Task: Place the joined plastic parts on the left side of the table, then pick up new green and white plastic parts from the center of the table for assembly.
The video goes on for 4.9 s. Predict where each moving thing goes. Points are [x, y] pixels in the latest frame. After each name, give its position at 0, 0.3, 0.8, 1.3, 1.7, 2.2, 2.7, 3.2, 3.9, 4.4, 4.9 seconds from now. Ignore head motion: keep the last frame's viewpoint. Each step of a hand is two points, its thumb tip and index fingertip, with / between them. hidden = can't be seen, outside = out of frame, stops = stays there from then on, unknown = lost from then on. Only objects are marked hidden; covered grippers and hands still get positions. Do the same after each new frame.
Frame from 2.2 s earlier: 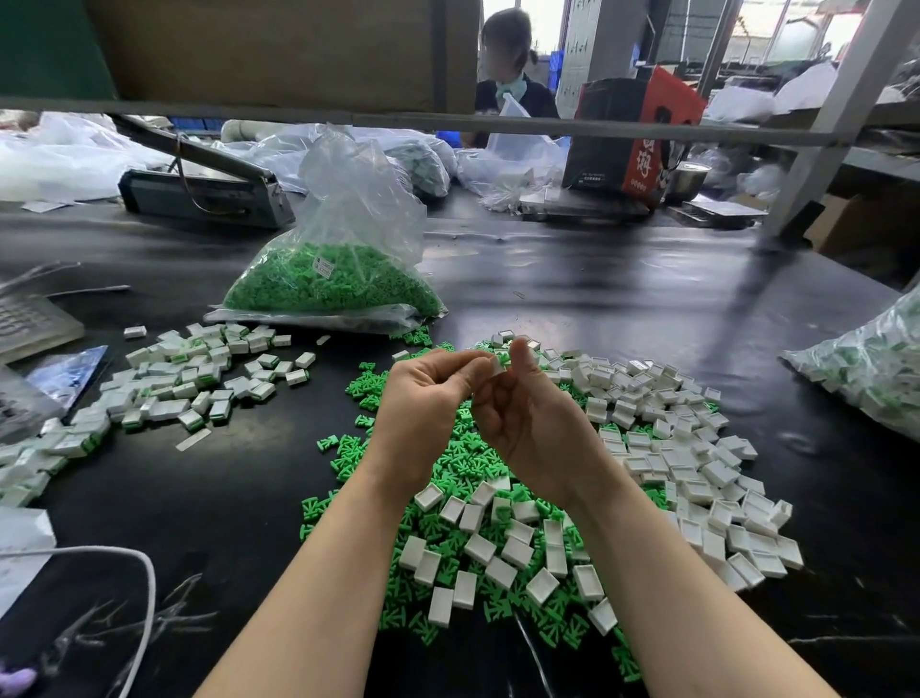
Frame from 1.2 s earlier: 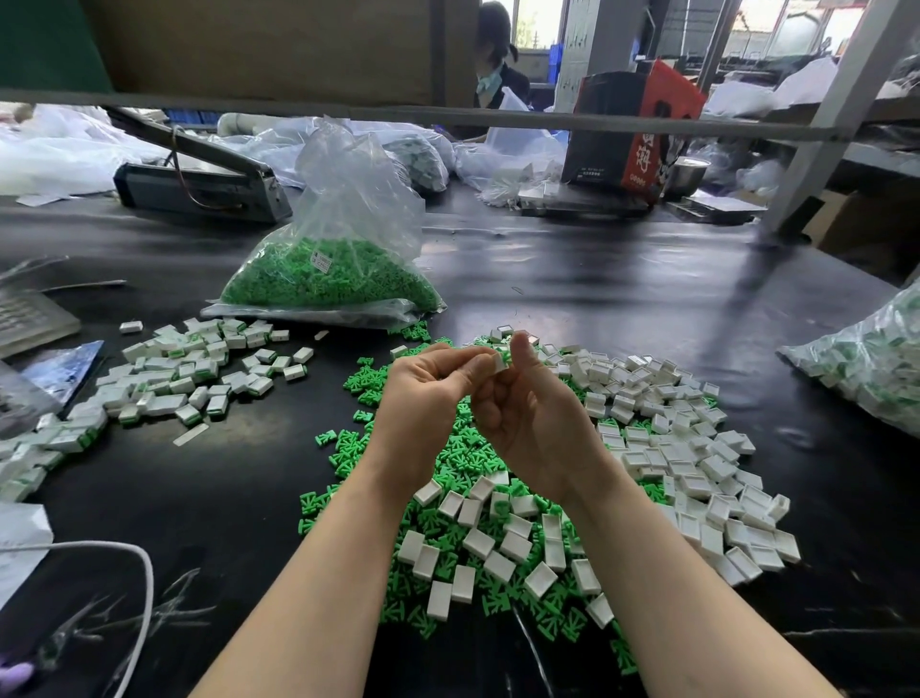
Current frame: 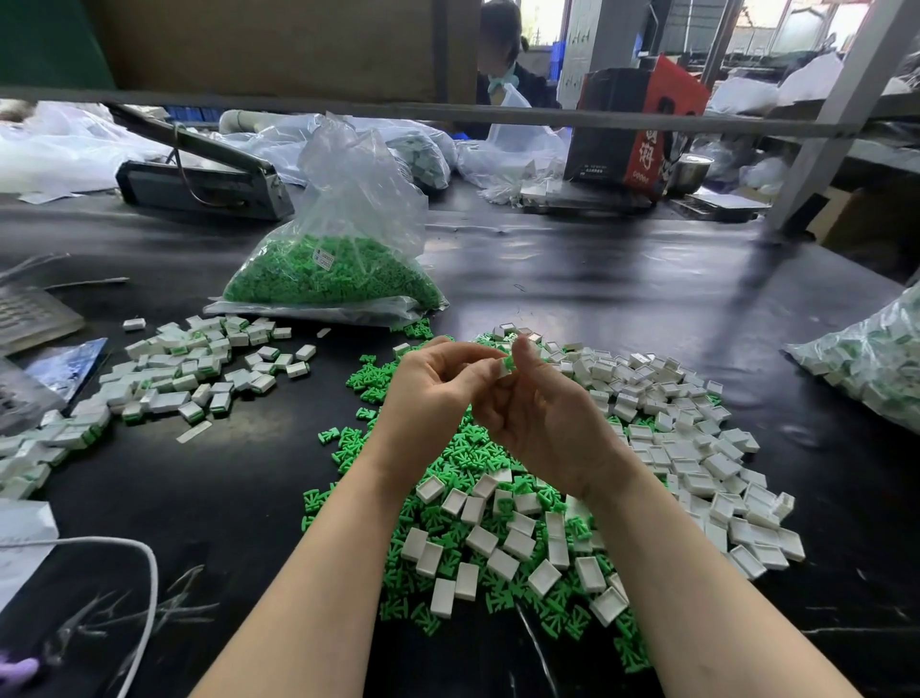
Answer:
joined white and green plastic piece: [506, 364] [498, 372] hidden hidden hidden hidden hidden hidden [490, 367] [497, 373] [482, 375]
left hand: [495, 361]/[507, 359] [488, 373]/[502, 373] [490, 378]/[500, 382] [491, 383]/[502, 381] [495, 378]/[505, 383] [491, 371]/[501, 382] [493, 373]/[502, 382] [492, 369]/[502, 382] [489, 370]/[502, 382] [493, 372]/[505, 369] [481, 379]/[484, 369]
right hand: [511, 339]/[462, 380] [498, 343]/[443, 369] [489, 348]/[439, 357] [485, 354]/[441, 361] [488, 351]/[442, 369] [489, 353]/[442, 355] [486, 353]/[443, 360] [483, 362]/[447, 366] [497, 349]/[468, 399] [507, 342]/[472, 385] [486, 378]/[485, 371]

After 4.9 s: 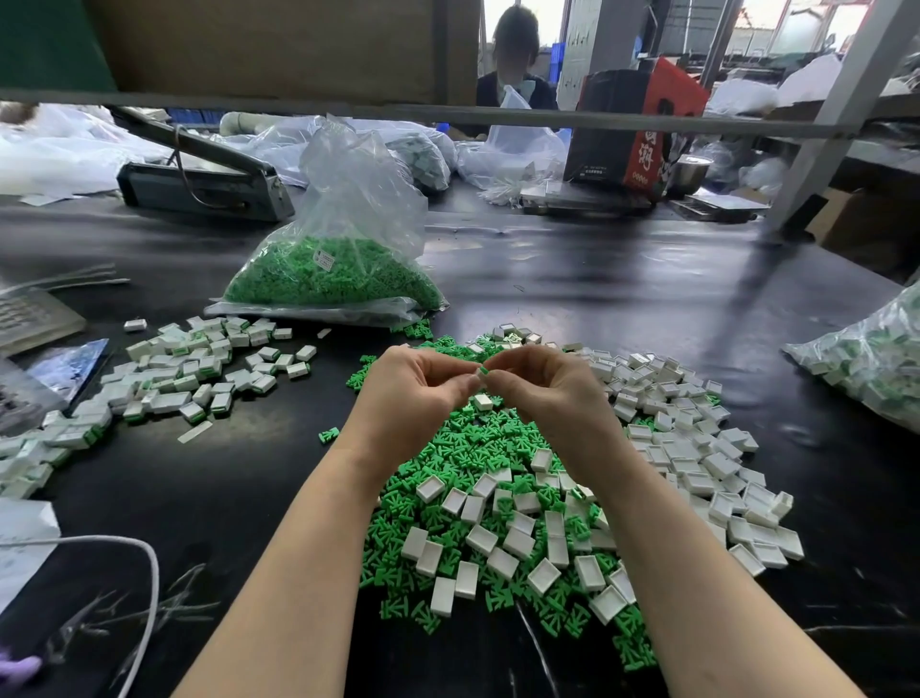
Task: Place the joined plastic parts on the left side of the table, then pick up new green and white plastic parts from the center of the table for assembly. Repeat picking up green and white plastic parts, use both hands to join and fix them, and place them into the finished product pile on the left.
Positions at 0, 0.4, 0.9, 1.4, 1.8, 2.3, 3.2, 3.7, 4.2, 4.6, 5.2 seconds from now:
joined white and green plastic piece: [482, 374] [483, 380] [387, 383] [302, 386] [241, 388] stops
white plastic housing: hidden hidden hidden hidden hidden hidden [484, 367] [469, 345] [460, 346] [477, 349] [487, 357]
green plastic clip: hidden hidden hidden hidden hidden hidden hidden hidden [487, 353] [510, 344] [501, 354]
left hand: [481, 379]/[484, 369] [479, 385]/[486, 373] [299, 375]/[308, 374] [291, 352]/[323, 341] [395, 349]/[418, 342] [456, 375]/[471, 371] [495, 372]/[491, 359] [471, 345]/[473, 336] [465, 349]/[464, 336] [485, 354]/[484, 348] [493, 360]/[494, 350]
right hand: [485, 378]/[485, 371] [487, 383]/[485, 388] [563, 384]/[561, 387] [623, 391]/[627, 374] [627, 402]/[631, 395] [607, 382]/[613, 372] [488, 416]/[479, 394] [474, 432]/[483, 426] [501, 363]/[494, 348] [519, 344]/[519, 346] [518, 352]/[515, 345]

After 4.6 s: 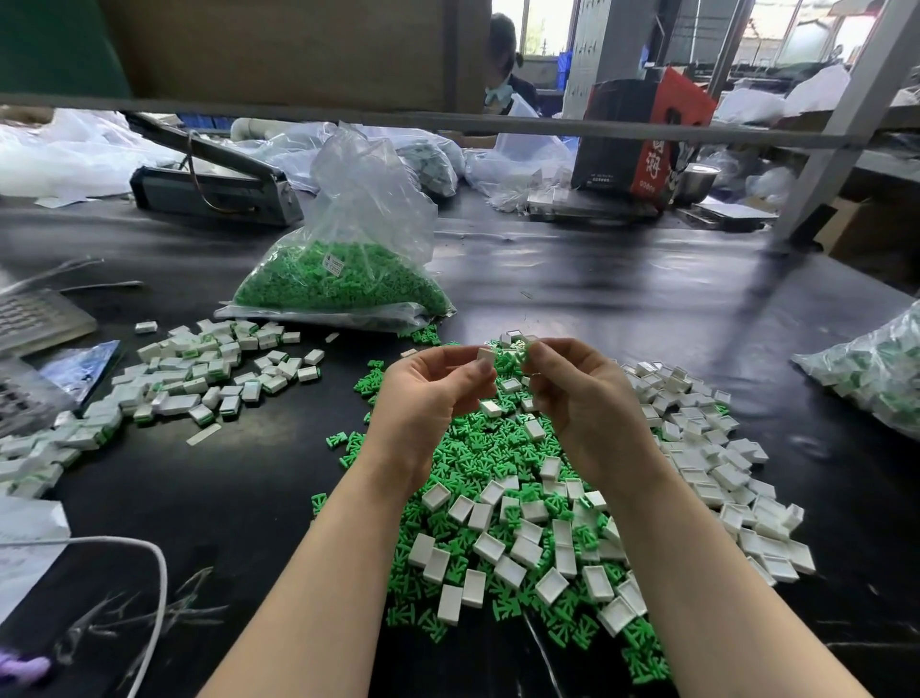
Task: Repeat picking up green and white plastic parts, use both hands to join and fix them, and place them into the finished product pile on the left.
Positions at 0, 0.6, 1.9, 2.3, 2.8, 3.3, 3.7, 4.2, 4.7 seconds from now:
white plastic housing: [486, 355] [496, 364] [487, 363] [494, 371] [494, 381] [495, 388] [494, 395] [494, 391] [501, 383]
green plastic clip: [519, 351] [510, 361] [506, 369] [508, 374] [501, 383] [500, 385] [500, 391] [498, 386] [507, 381]
left hand: [495, 361]/[493, 355] [502, 367]/[503, 357] [495, 375]/[495, 371] [495, 375]/[495, 370] [494, 383]/[494, 382] [491, 389]/[492, 384] [488, 402]/[497, 396] [487, 399]/[495, 387] [498, 385]/[502, 376]
right hand: [528, 351]/[528, 353] [527, 359]/[524, 352] [510, 376]/[513, 365] [513, 377]/[514, 375] [502, 389]/[502, 384] [501, 384]/[508, 420] [494, 400]/[511, 426] [493, 398]/[504, 426] [507, 365]/[475, 403]

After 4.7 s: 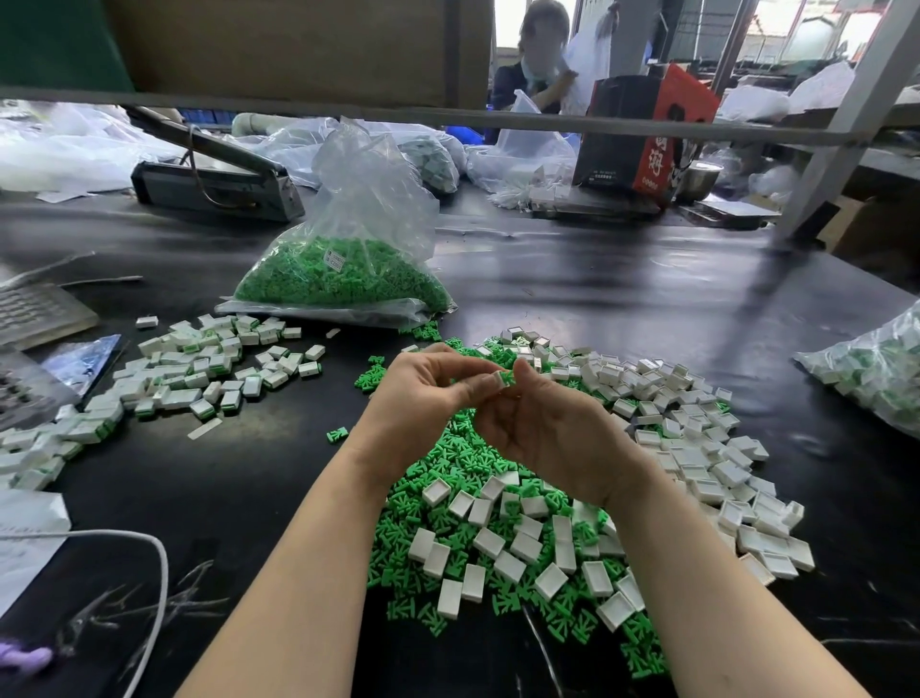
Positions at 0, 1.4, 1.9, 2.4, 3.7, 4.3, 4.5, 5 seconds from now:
left hand: [499, 381]/[503, 371] [497, 389]/[511, 373] [491, 385]/[495, 381] [494, 381]/[489, 407] [493, 377]/[501, 380] [503, 372]/[512, 362] stops
right hand: [508, 360]/[476, 398] [505, 369]/[469, 397] [498, 373]/[503, 408] [498, 378]/[511, 416] [500, 374]/[509, 411] [518, 340]/[487, 386] [514, 344]/[482, 385] [508, 346]/[481, 385]

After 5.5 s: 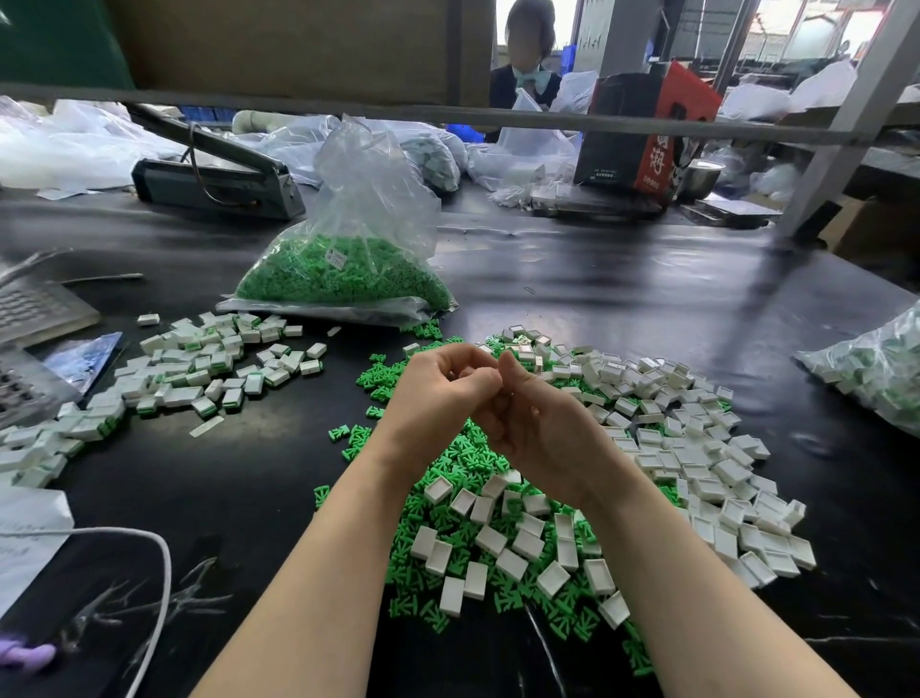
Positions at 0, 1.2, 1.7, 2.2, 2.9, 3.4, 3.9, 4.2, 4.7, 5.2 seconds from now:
white plastic housing: hidden hidden [496, 370] hidden hidden [240, 403] stops
white plastic housing: hidden hidden hidden hidden hidden [500, 380] [485, 369] [476, 353] [483, 350] [492, 360]
green plastic clip: hidden hidden hidden hidden hidden hidden hidden [510, 380] [503, 355] [507, 355]
left hand: [498, 380]/[504, 388] [499, 381]/[499, 385] [492, 372]/[500, 379] [296, 363]/[308, 356] [216, 351]/[227, 354] [507, 387]/[510, 372] [506, 384]/[488, 366] [486, 358]/[476, 345] [489, 349]/[485, 347] [498, 361]/[493, 355]
right hand: [499, 357]/[454, 379] [494, 362]/[454, 374] [516, 337]/[467, 394] [564, 370]/[564, 384] [529, 421]/[533, 410] [495, 396]/[516, 363] [510, 427]/[506, 420] [516, 391]/[509, 381] [518, 364]/[509, 346] [513, 359]/[514, 350]

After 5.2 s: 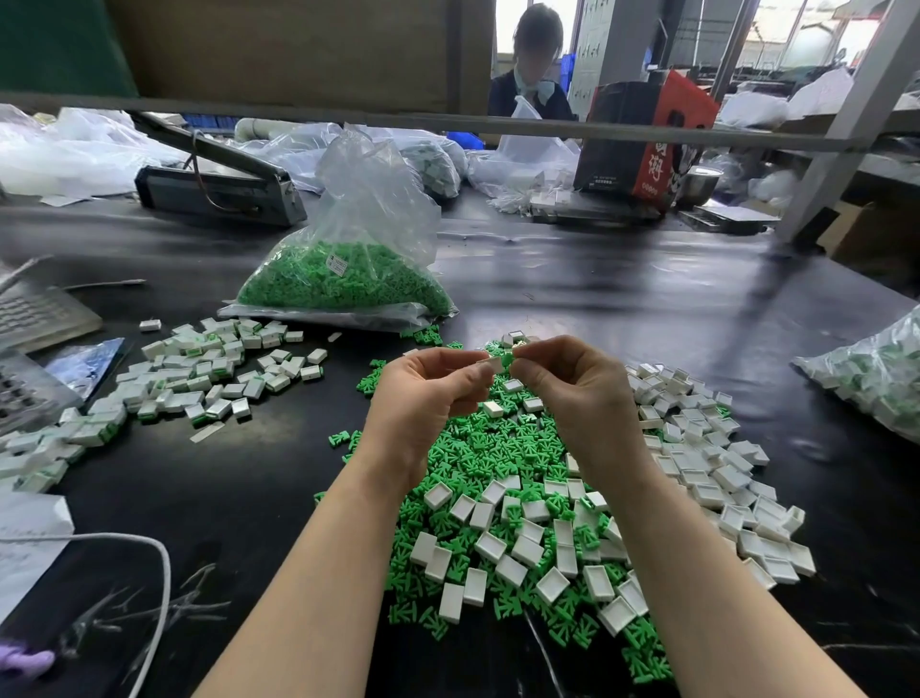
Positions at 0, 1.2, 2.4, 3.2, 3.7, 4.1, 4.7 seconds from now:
white plastic housing: [492, 366] [489, 402] [494, 402] [491, 396] [494, 405] [492, 407] hidden
green plastic clip: [506, 361] [497, 397] [497, 402] [496, 396] [498, 407] hidden hidden
left hand: [498, 367]/[492, 361] [484, 386]/[489, 400] [497, 399]/[502, 415] [488, 391]/[483, 420] [503, 409]/[493, 432] [498, 416]/[491, 439] [488, 397]/[480, 417]
right hand: [512, 365]/[514, 356] [500, 392]/[505, 429] [494, 414]/[514, 440] [495, 404]/[508, 433] [489, 419]/[506, 449] [487, 431]/[501, 458] [489, 406]/[489, 440]

